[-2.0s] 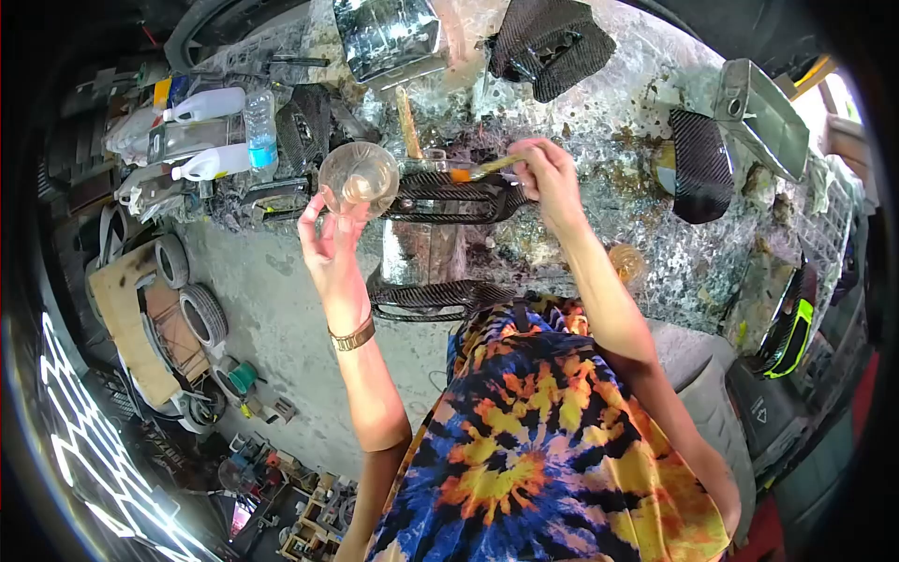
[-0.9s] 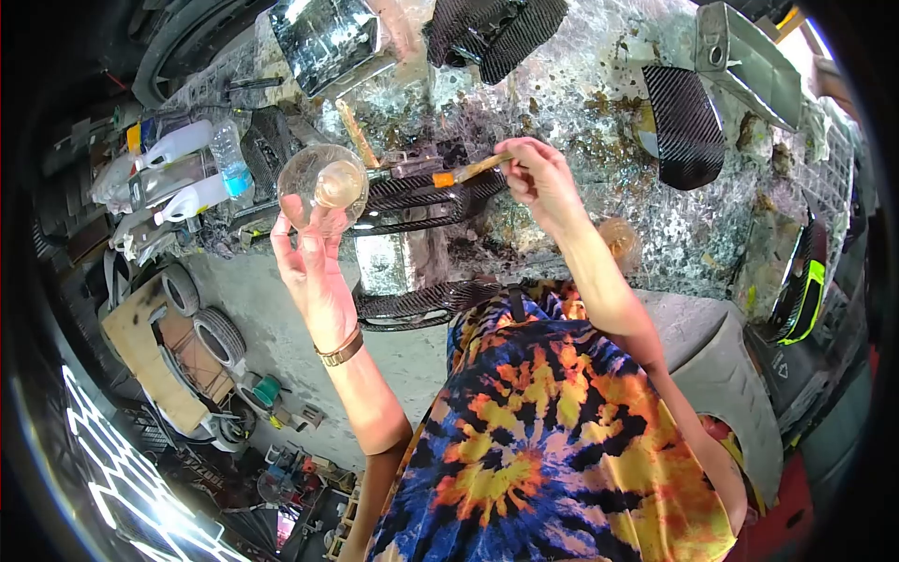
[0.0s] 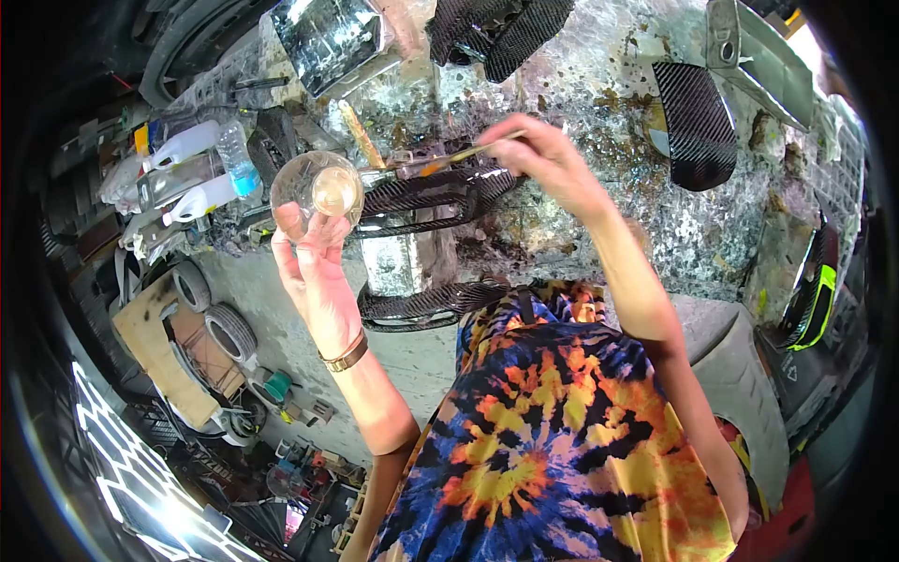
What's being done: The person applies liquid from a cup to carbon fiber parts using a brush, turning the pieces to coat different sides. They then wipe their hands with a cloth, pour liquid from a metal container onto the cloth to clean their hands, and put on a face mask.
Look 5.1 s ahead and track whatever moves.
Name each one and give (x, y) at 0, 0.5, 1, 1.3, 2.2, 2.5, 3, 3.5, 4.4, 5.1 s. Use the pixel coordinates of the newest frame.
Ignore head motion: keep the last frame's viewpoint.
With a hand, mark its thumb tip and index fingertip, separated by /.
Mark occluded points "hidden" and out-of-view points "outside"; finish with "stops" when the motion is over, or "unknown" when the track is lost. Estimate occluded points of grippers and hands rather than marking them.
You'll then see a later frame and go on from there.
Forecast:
clear plastic cup: (317, 195) (322, 190) (300, 202) (282, 218) (328, 378) (411, 322) (448, 231) (452, 228) (466, 212) (462, 208)
small orange-bristled brush: (466, 153) (515, 159) (406, 170) (490, 155) (596, 169) (526, 213) (470, 222) (520, 158) (538, 176) (573, 140)
left hand: (302, 242)/(290, 211) (304, 238)/(291, 203) (285, 250)/(271, 222) (273, 263)/(262, 233) (311, 400)/(323, 364) (394, 342)/(393, 320) (435, 248)/(426, 236) (442, 243)/(432, 231) (455, 227)/(444, 216) (451, 227)/(441, 214)
right hand: (502, 142)/(487, 141) (552, 157)/(539, 156) (431, 163)/(419, 162) (527, 154)/(515, 148) (641, 165)/(628, 150) (571, 196)/(556, 190) (492, 219)/(483, 215) (551, 161)/(539, 153) (569, 182)/(559, 172) (602, 145)/(592, 136)

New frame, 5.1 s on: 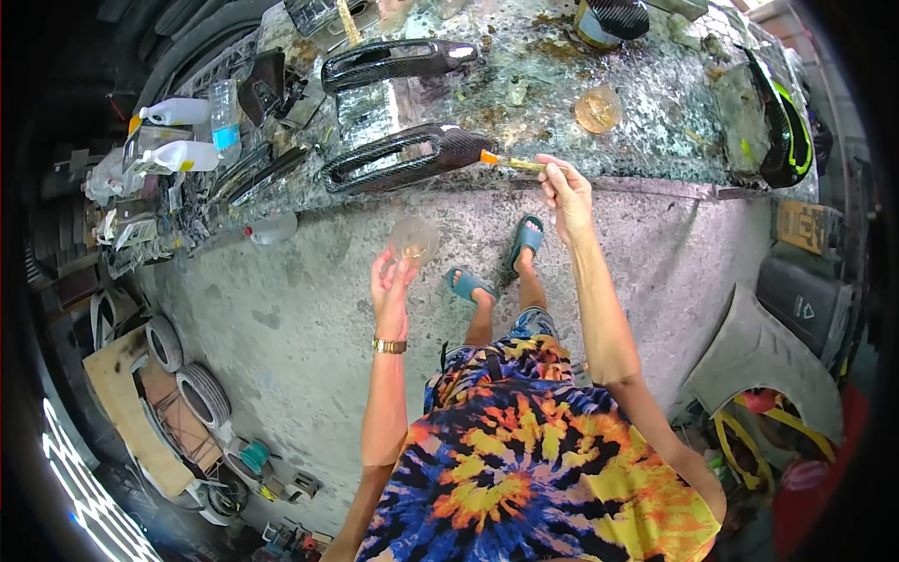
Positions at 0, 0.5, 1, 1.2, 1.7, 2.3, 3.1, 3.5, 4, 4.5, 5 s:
clear plastic cup: (413, 242) (412, 242) (403, 238) (397, 237) (374, 232) (353, 238) (339, 236) (333, 231) (336, 224) (352, 214) (349, 201)
small orange-bristled brush: (520, 163) (487, 192) (416, 251) (402, 249) (402, 235) (378, 240) (363, 234) (359, 231) (361, 223) (373, 233) (369, 220)
slotted carbon fiber handle cover: (407, 156) (407, 156) (407, 156) (407, 156) (407, 156) (361, 139) (331, 144) (332, 129) (329, 140) (324, 142) (308, 122)
left hand: (402, 262)/(393, 249) (402, 260)/(392, 248) (393, 262)/(386, 247) (388, 260)/(383, 243) (362, 257)/(356, 239) (342, 265)/(337, 246) (332, 263)/(326, 245) (327, 258)/(321, 241) (328, 251)/(319, 233) (338, 229)/(305, 172) (340, 220)/(305, 161)
right hand: (550, 166)/(540, 157) (499, 214)/(498, 192) (436, 267)/(421, 254) (425, 273)/(408, 250) (396, 152)/(376, 126) (396, 113)/(386, 89) (378, 108)/(357, 93) (380, 97)/(362, 80) (372, 113)/(356, 96) (370, 110)/(355, 97) (359, 89)/(348, 75)

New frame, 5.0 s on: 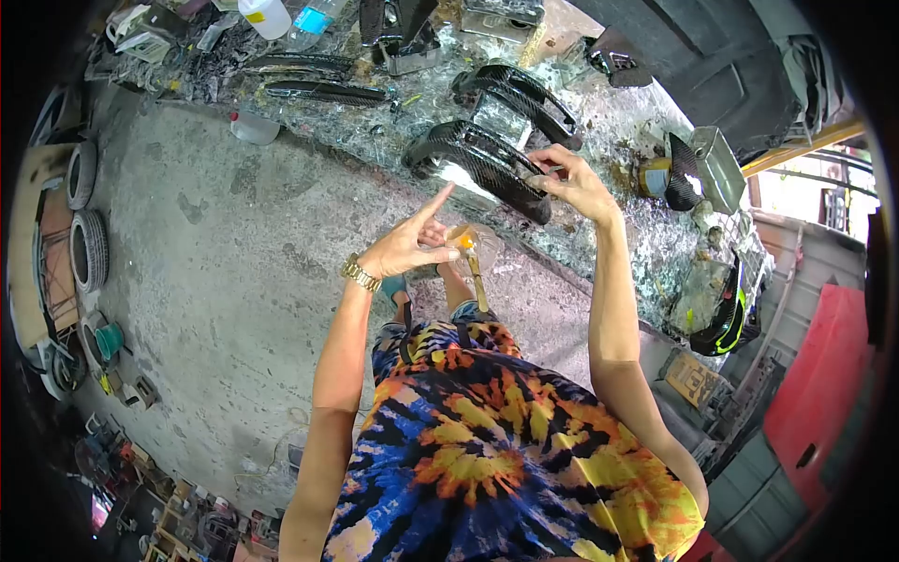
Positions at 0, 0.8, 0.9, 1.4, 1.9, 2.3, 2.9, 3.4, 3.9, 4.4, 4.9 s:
clear plastic cup: (469, 249) (464, 248) (465, 247) (464, 246) (463, 246) (461, 247) (461, 246) (463, 247) (454, 247) (415, 279) (400, 250)
small orange-bristled brush: (476, 274) (473, 272) (473, 271) (473, 272) (473, 270) (471, 270) (472, 270) (472, 271) (466, 274) (428, 294) (442, 260)
left hand: (458, 258)/(448, 186) (455, 258)/(443, 186) (456, 258)/(442, 186) (454, 256)/(441, 186) (454, 257)/(440, 185) (453, 259)/(441, 186) (454, 260)/(438, 184) (453, 258)/(439, 186) (445, 260)/(433, 192) (411, 290)/(383, 243) (390, 266)/(362, 228)
right hand: (536, 182)/(531, 161) (526, 184)/(520, 164) (525, 186)/(520, 163) (527, 181)/(541, 165) (525, 182)/(526, 164) (526, 181)/(525, 167) (525, 182)/(524, 167) (534, 171)/(528, 150) (573, 220)/(573, 206) (443, 319)/(434, 300) (471, 274)/(470, 261)

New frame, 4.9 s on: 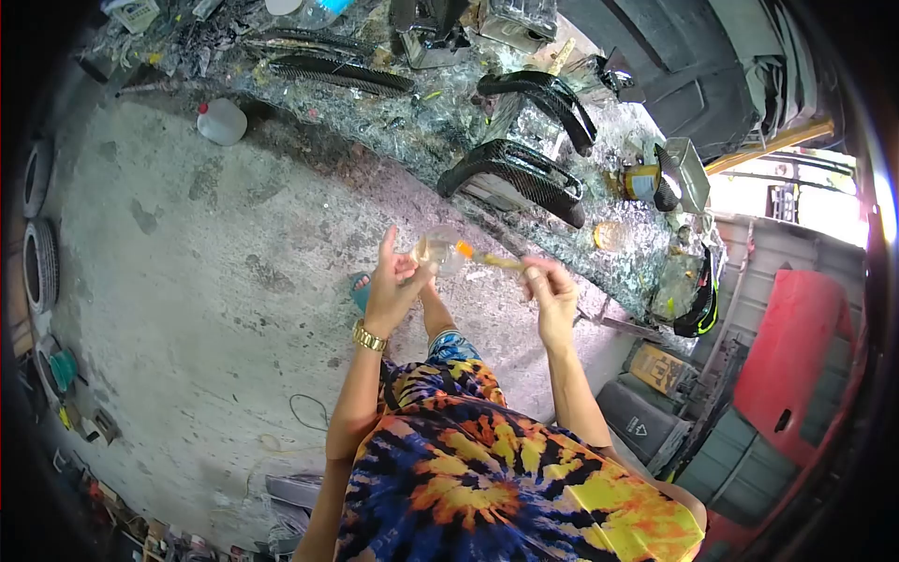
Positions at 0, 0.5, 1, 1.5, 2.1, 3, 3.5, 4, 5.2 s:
clear plastic cup: (438, 253) (423, 262) (415, 266) (424, 273) (442, 250) (413, 268) (459, 254) (458, 248) (482, 248)
small orange-bristled brush: (496, 260) (545, 202) (504, 208) (523, 193) (476, 258) (502, 221) (498, 266) (571, 238) (606, 167)
left hand: (431, 270)/(391, 229) (414, 278)/(384, 240) (408, 282)/(381, 247) (418, 288)/(392, 250) (435, 265)/(397, 225) (406, 280)/(376, 251) (453, 269)/(418, 226) (454, 261)/(420, 226) (488, 263)/(449, 245)
right hand: (529, 272)/(525, 260) (574, 224)/(573, 209) (533, 226)/(534, 211) (548, 211)/(550, 198) (494, 273)/(490, 261) (529, 246)/(522, 232) (506, 280)/(505, 269) (592, 257)/(587, 247) (622, 178)/(618, 170)

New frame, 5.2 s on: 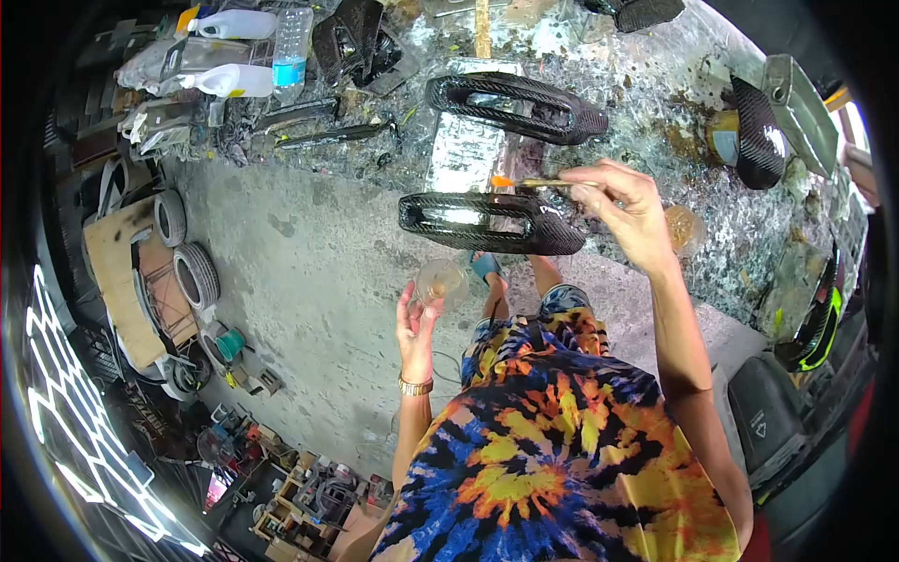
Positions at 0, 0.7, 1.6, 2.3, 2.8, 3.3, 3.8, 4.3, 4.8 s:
clear plastic cup: (441, 285) (436, 288) (354, 252) (368, 259) (397, 284) (457, 294) stops
small orange-bristled brush: (539, 183) (484, 269) (393, 240) (419, 256) (419, 287) (478, 312) (482, 311) (480, 316) (480, 318)
left hand: (432, 307)/(412, 284) (425, 311)/(409, 280) (335, 281)/(323, 241) (351, 281)/(338, 241) (379, 303)/(369, 255) (429, 305)/(431, 240) (425, 304)/(430, 239) (425, 306)/(436, 244) (422, 309)/(433, 245)
right hand: (578, 191)/(567, 179) (539, 290)/(526, 272) (436, 255)/(430, 239) (458, 291)/(449, 274) (431, 331)/(407, 287) (586, 202)/(583, 192) (544, 182)/(537, 197) (525, 194)/(523, 197) (526, 204)/(524, 204)

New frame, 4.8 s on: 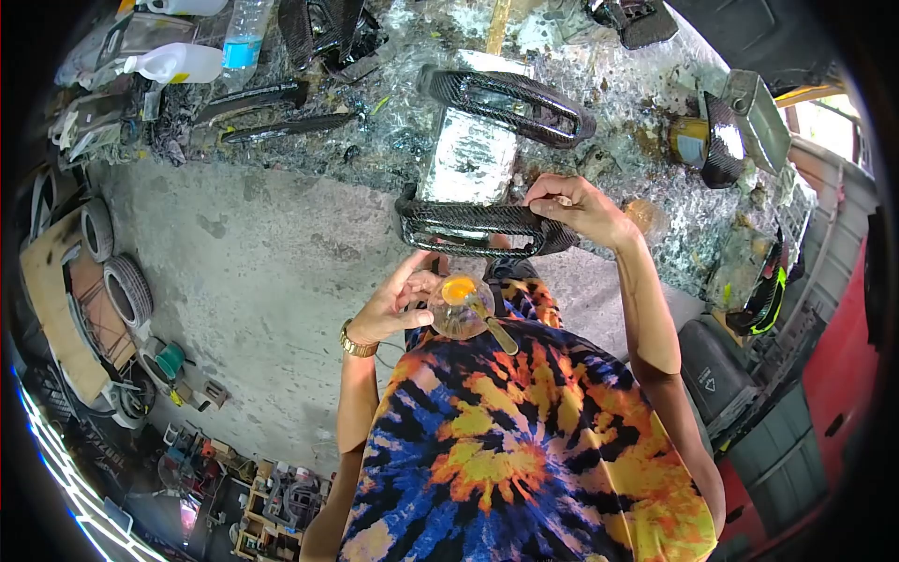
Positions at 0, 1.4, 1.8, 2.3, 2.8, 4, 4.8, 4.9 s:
clear plastic cup: (461, 303) (460, 297) (447, 294) (451, 263) (455, 257) (368, 208) (425, 168) (407, 176)
small orange-bristled brush: (487, 319) (489, 310) (469, 303) (456, 282) (534, 221) (535, 169) (457, 156) (486, 145)
slotted carbon fiber handle cover: (486, 229) (484, 194) stops
left hand: (429, 317)/(426, 247) (434, 314)/(425, 239) (424, 304)/(420, 244) (430, 280)/(419, 226) (434, 276)/(415, 218) (339, 223)/(344, 174) (417, 188)/(386, 138) (399, 197)/(371, 156)
right hand: (535, 207)/(530, 206) (552, 175)/(537, 169) (567, 266)/(565, 239) (480, 299)/(465, 283) (585, 212)/(573, 201) (579, 149)/(567, 157) (487, 158)/(474, 142) (519, 145)/(507, 132)

